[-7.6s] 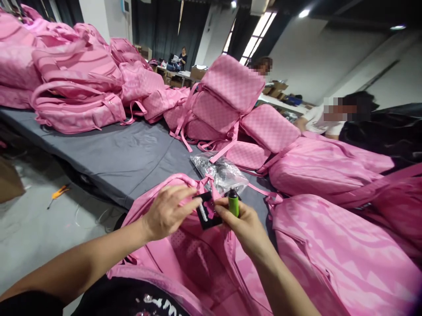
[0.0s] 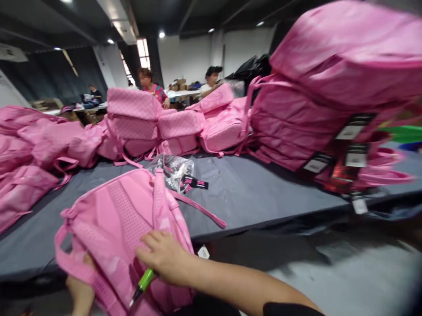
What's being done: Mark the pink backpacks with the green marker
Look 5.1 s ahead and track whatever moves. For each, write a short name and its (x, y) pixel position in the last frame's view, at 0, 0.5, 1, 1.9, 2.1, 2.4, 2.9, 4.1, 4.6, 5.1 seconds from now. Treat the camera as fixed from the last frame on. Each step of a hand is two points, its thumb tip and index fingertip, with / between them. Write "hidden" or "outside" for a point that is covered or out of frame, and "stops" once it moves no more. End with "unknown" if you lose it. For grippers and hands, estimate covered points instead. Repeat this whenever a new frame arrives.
green marker: (143, 284) (165, 249) (168, 253) (179, 228) (171, 232) (171, 233) (178, 217) (174, 209) (172, 206) (172, 204)
pink backpack: (125, 237) (140, 241) (147, 244) (146, 241) (142, 243) (141, 241) (138, 233) (128, 234) (125, 229) (126, 230)
left hand: (87, 250)/(82, 245) (124, 227)/(131, 215) (168, 206)/(160, 205) (156, 204)/(150, 203) (156, 196)/(153, 196) (154, 189)/(153, 191) (159, 216)/(153, 210) (157, 214)/(157, 214) stops
right hand: (155, 256)/(150, 251) (177, 237)/(170, 233) (179, 242)/(169, 237) (170, 232)/(172, 224) (164, 234)/(166, 224) (168, 236)/(167, 227) (175, 212)/(170, 209) (163, 209)/(164, 210) stops

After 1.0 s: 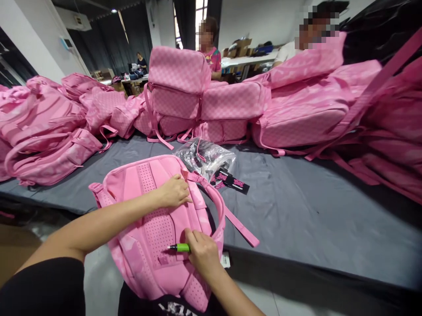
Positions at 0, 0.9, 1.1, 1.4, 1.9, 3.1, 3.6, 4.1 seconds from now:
green marker: (181, 248) (198, 229) (189, 229) (189, 230) (200, 218) (198, 208) (196, 203) (196, 201)
pink backpack: (162, 230) (161, 229) (156, 228) (156, 225) (155, 217) (145, 215) (144, 209) (145, 210)
left hand: (191, 200)/(182, 196) (179, 194)/(172, 190) (180, 185)/(177, 183) (179, 177)/(178, 178) (179, 207)/(174, 198) (177, 205)/(177, 205) stops
right hand: (195, 241)/(185, 232) (187, 229)/(191, 220) (181, 229)/(185, 218) (185, 231)/(185, 221) (199, 213)/(193, 205) (184, 204)/(186, 204) (183, 202)/(185, 204) (183, 200)/(184, 203)

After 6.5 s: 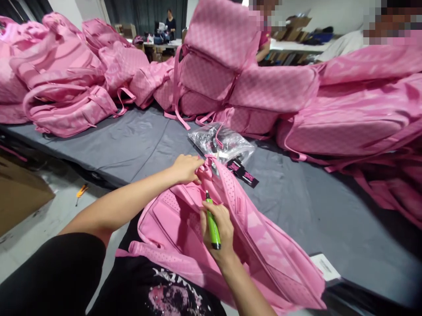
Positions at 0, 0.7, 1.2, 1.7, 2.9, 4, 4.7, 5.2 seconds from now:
green marker: (212, 224) (223, 217) (230, 186) (223, 181) (232, 199) (221, 199) stops
pink backpack: (221, 237) (225, 233) (223, 230) (218, 226) (221, 227) (214, 223) stops
left hand: (200, 183)/(202, 166) (207, 189)/(217, 162) (206, 185)/(213, 161) (206, 191)/(216, 161) (209, 187)/(211, 163) (208, 182)/(210, 167) stops
right hand: (205, 207)/(204, 199) (214, 206)/(213, 196) (217, 187)/(224, 168) (216, 192)/(218, 170) (221, 198)/(221, 192) (215, 198)/(210, 193) stops

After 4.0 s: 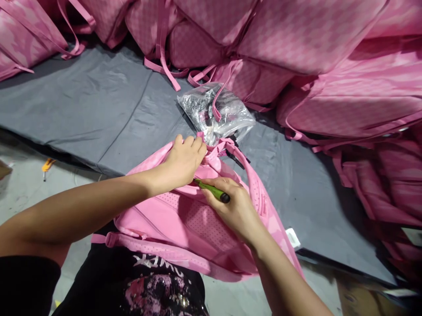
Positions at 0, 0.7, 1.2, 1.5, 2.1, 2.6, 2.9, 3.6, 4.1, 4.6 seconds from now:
green marker: (213, 191) (213, 192) (212, 192) (218, 194) (218, 192) (213, 190) (217, 192) (197, 193) (204, 199) (194, 191)
pink backpack: (201, 215) (204, 216) (203, 215) (203, 215) (204, 215) (200, 215) (203, 218) (213, 229) (223, 227) (221, 222)
left hand: (198, 166)/(202, 146) (197, 165)/(202, 146) (197, 164)/(202, 147) (197, 165)/(202, 147) (197, 165)/(203, 145) (197, 164)/(202, 146) (197, 165)/(203, 145) (172, 175)/(203, 139) (167, 166)/(204, 141) (163, 167)/(202, 140)
right hand: (205, 190)/(200, 182) (206, 189)/(200, 182) (206, 190)/(198, 183) (208, 190)/(198, 184) (208, 190)/(198, 183) (206, 190)/(198, 183) (207, 191)/(199, 183) (188, 191)/(182, 179) (198, 196)/(188, 184) (188, 189)/(180, 178)

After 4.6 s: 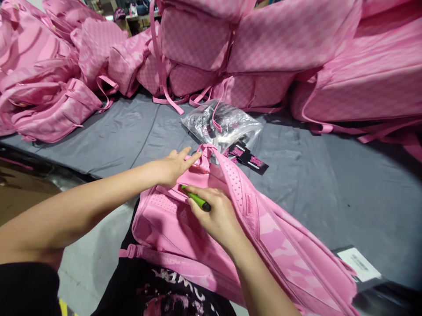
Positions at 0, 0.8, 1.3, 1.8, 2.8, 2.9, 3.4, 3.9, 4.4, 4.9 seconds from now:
green marker: (196, 199) (193, 197) (191, 196) (191, 195) (307, 208) (328, 166) (294, 176) (302, 161) (254, 185) (234, 180)
pink backpack: (231, 233) (228, 231) (226, 230) (228, 229) (215, 233) (217, 230) (219, 228) (221, 229) (194, 254) (201, 240)
black card tag: (258, 165) (258, 165) (258, 165) (258, 165) (258, 165) (258, 165) (253, 160) (270, 168) (193, 182) (191, 182)
left hand: (169, 181)/(201, 153) (168, 179)/(200, 154) (170, 178)/(200, 155) (171, 177)/(199, 154) (171, 176)/(199, 153) (172, 179)/(200, 152) (170, 176)/(197, 154) (175, 180)/(199, 154) (198, 184)/(194, 173) (167, 196)/(157, 170)
right hand: (190, 198)/(182, 188) (188, 196)/(182, 188) (188, 195)/(183, 188) (187, 194)/(182, 186) (271, 183)/(262, 171) (298, 160)/(283, 151) (252, 171)/(257, 166) (285, 152)/(277, 150) (219, 180)/(213, 170) (205, 183)/(196, 181)

